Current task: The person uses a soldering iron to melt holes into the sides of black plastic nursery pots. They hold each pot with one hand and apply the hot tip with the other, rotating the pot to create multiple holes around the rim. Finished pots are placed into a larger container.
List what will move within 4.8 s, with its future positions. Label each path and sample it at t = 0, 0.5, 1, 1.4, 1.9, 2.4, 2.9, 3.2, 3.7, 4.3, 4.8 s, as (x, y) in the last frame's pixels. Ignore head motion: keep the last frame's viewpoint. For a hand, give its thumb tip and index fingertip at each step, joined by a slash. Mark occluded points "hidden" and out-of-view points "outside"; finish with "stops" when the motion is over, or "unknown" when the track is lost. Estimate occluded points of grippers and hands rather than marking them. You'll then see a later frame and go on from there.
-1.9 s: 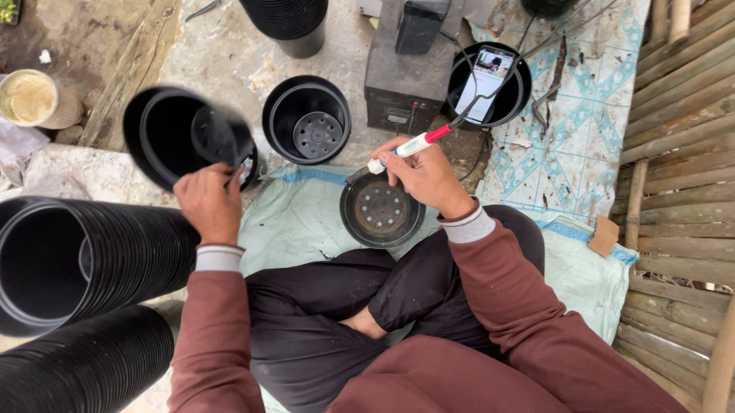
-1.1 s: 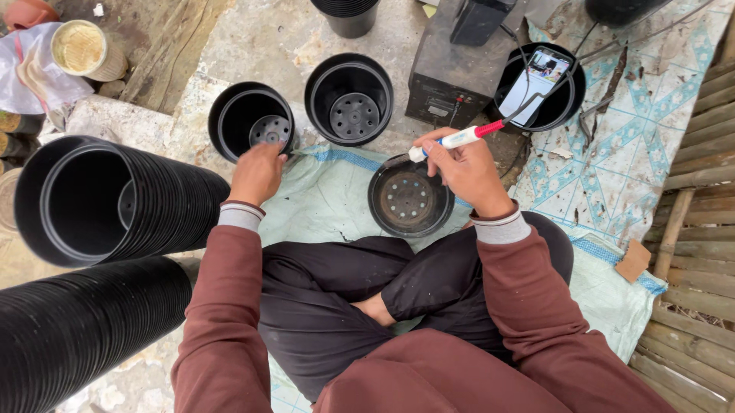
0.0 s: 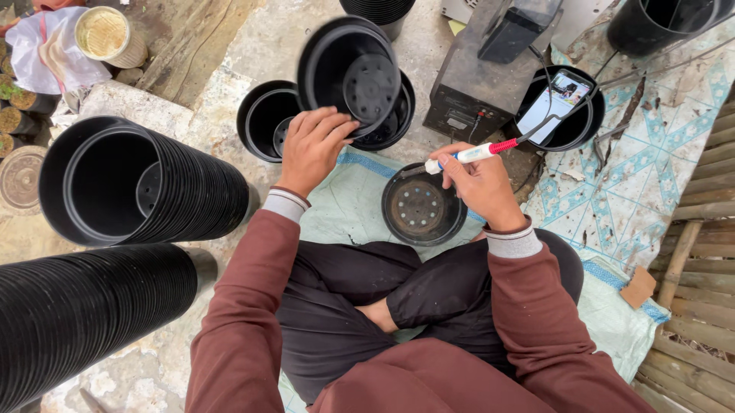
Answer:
black plastic pot: (349, 76) (370, 104) (370, 104) (370, 104) (370, 104) hidden hidden hidden hidden hidden hidden
black plastic pot: (269, 119) (269, 119) (279, 120) (279, 119) (264, 84) (370, 103) (370, 103) (370, 103) (370, 103) hidden hidden
black plastic pot: hidden hidden hidden hidden (302, 129) (302, 129) (289, 122) (271, 116) (348, 85) (371, 103) (371, 103)
left hand: (348, 140)/(351, 119) (309, 163)/(309, 139) (306, 151)/(302, 147) (313, 148)/(299, 152) (306, 138)/(295, 141) (319, 150)/(305, 118) (305, 159)/(303, 151) (303, 152)/(289, 144) (364, 141)/(354, 111) (307, 153)/(310, 146) (318, 151)/(296, 153)

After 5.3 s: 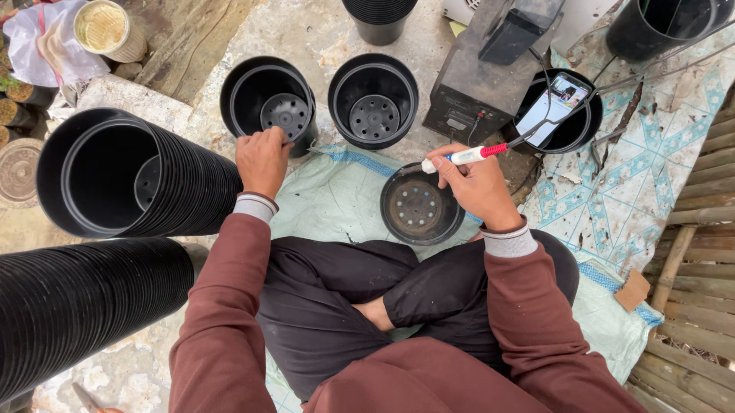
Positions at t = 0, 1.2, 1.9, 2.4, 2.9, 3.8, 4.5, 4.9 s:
white and red soldering iron: (462, 157) (488, 145) (510, 138) (512, 132) (534, 132) (522, 136) stops
dirty black plastic pot: (421, 204) (421, 204) (421, 204) (421, 204) (383, 177) (371, 89) (260, 83) (254, 93)
black plastic pot: (268, 103) (352, 71) (371, 93) (371, 93) (371, 93) (371, 93) (282, 129) (278, 138)
left hand: (296, 141)/(285, 137) (357, 137)/(357, 115) outside (377, 183)/(366, 159) (336, 183)/(338, 176) (346, 105)/(336, 105) (255, 109)/(240, 111) (254, 120)/(216, 131)
right hand: (435, 159)/(430, 159) (459, 146)/(456, 146) (482, 136)/(476, 137) (485, 128)/(477, 131) (504, 125)/(495, 128) (494, 130)/(486, 133) stops

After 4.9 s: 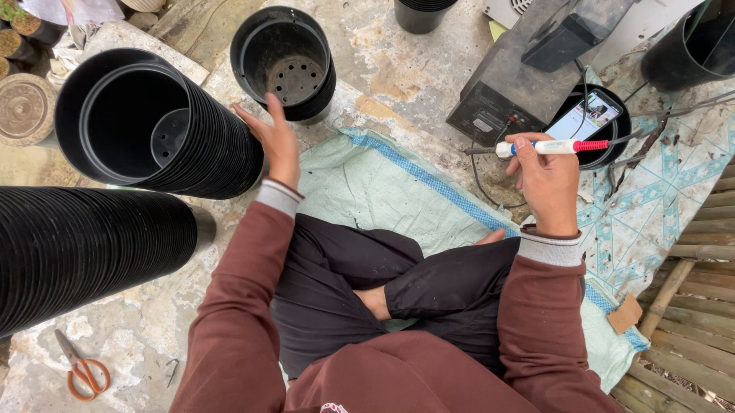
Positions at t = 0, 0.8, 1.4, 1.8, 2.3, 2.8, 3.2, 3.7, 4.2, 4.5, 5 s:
white and red soldering iron: (547, 147) (541, 145) (573, 172) (539, 172) (588, 172) (571, 173) (554, 185) (516, 195) (509, 194) stops
dirty black plastic pot: (281, 60) (275, 53) (335, 97) (389, 143) (424, 178) (423, 162) (437, 172) stops
black plastic pot: (299, 110) (338, 118) (382, 128) (419, 181) (423, 217) (423, 206) (431, 213) stops
left hand: (278, 88)/(236, 94) (312, 92)/(302, 93) (323, 129)/(318, 125) (398, 200)/(374, 152) (419, 213)/(420, 172) (415, 189)/(413, 154) (421, 174)/(429, 167) stops
right hand: (518, 139)/(509, 141) (514, 137)/(505, 139) (580, 169)/(577, 135) (536, 165)/(540, 134) (568, 154)/(557, 149) (546, 159)/(533, 158) (519, 169)/(518, 179) (484, 181)/(489, 189) (480, 181)/(483, 189) stops

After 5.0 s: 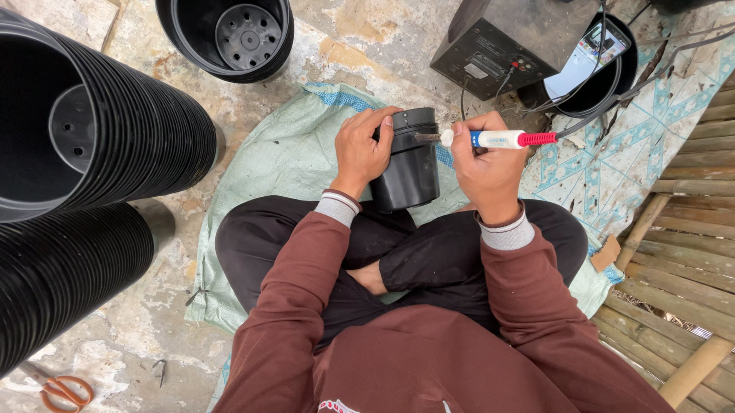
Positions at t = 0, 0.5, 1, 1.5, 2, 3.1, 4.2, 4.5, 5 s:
white and red soldering iron: (489, 139) (472, 131) (461, 128) (455, 137) (516, 97) (511, 123) (475, 150) (470, 145) (462, 138)
dirty black plastic pot: (412, 117) (408, 114) (406, 114) (405, 114) (395, 120) (400, 124) (405, 118) stops
black plastic pot: (405, 166) (403, 164) (402, 163) (400, 163) (392, 183) (399, 173) (400, 169) stops
left hand: (389, 118)/(398, 113) (385, 114)/(393, 109) (384, 115)/(392, 109) (381, 112)/(384, 112) (318, 93)/(336, 116) (372, 114)/(372, 141) (381, 107)/(380, 134) (382, 105)/(381, 132) (382, 103)/(381, 128)
right hand: (456, 125)/(461, 133) (437, 120)/(447, 131) (429, 118)/(440, 129) (430, 125)/(439, 132) (508, 84)/(486, 77) (476, 110)/(476, 109) (444, 139)/(447, 140) (439, 136)/(441, 139) (430, 131)/(435, 135)

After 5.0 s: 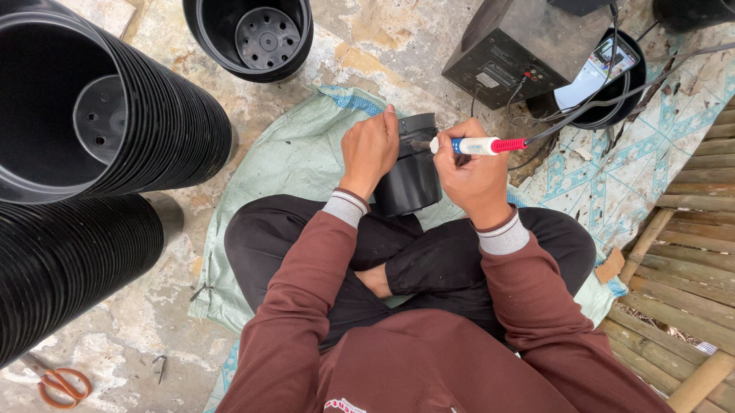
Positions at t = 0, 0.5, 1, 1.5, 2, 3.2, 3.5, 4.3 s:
white and red soldering iron: (471, 146) (465, 143) (462, 148) (519, 110) (505, 111) (498, 149) (492, 151) (483, 144)
dirty black plastic pot: (415, 122) (415, 121) (415, 121) (417, 116) (422, 146) (405, 121) stops
black plastic pot: (408, 172) (407, 172) (407, 172) (413, 184) (414, 195) (402, 170) stops
left hand: (392, 109)/(390, 134) (394, 108)/(392, 132) (392, 108)/(390, 133) (343, 100)/(350, 129) (373, 129)/(396, 120) (378, 111)/(376, 140) stops
right hand: (440, 138)/(444, 142) (436, 135)/(442, 142) (440, 140)/(444, 142) (518, 95)/(489, 91) (495, 92)/(476, 96) (464, 136)/(466, 138) (459, 138)/(462, 140) (451, 136)/(454, 139)

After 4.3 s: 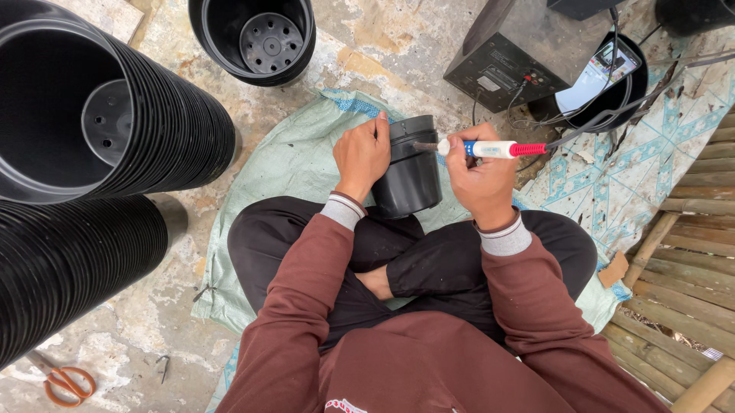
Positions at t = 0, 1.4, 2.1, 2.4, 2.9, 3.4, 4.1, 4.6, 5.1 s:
white and red soldering iron: (483, 148) (465, 146) (627, 123) (588, 104) (565, 91) (562, 93) (551, 96) (546, 135) (518, 139)
dirty black plastic pot: (410, 125) (413, 126) (334, 61) outside outside outside outside (265, 4) (381, 73)
black plastic pot: (252, 33) (252, 33) (252, 33) (252, 33) (252, 33) (252, 33) (309, 47) (343, 55) (406, 141)
black plastic pot: (407, 173) (407, 174) (318, 152) outside outside outside stops
left hand: (384, 114)/(382, 143) (389, 112)/(387, 138) (260, 102)/(295, 95) outside (65, 100)/(21, 93) (231, 18)/outside (270, 30)/(252, 31) (282, 69)/(272, 60) (334, 76)/(339, 105)
right hand: (452, 140)/(455, 143) (436, 138)/(443, 145) (624, 102)/(597, 110) (599, 92)/(577, 108) (564, 80)/(549, 96) (544, 76)/(530, 88) (536, 81)/(520, 92) (537, 116)/(538, 93) (510, 127)/(502, 103)

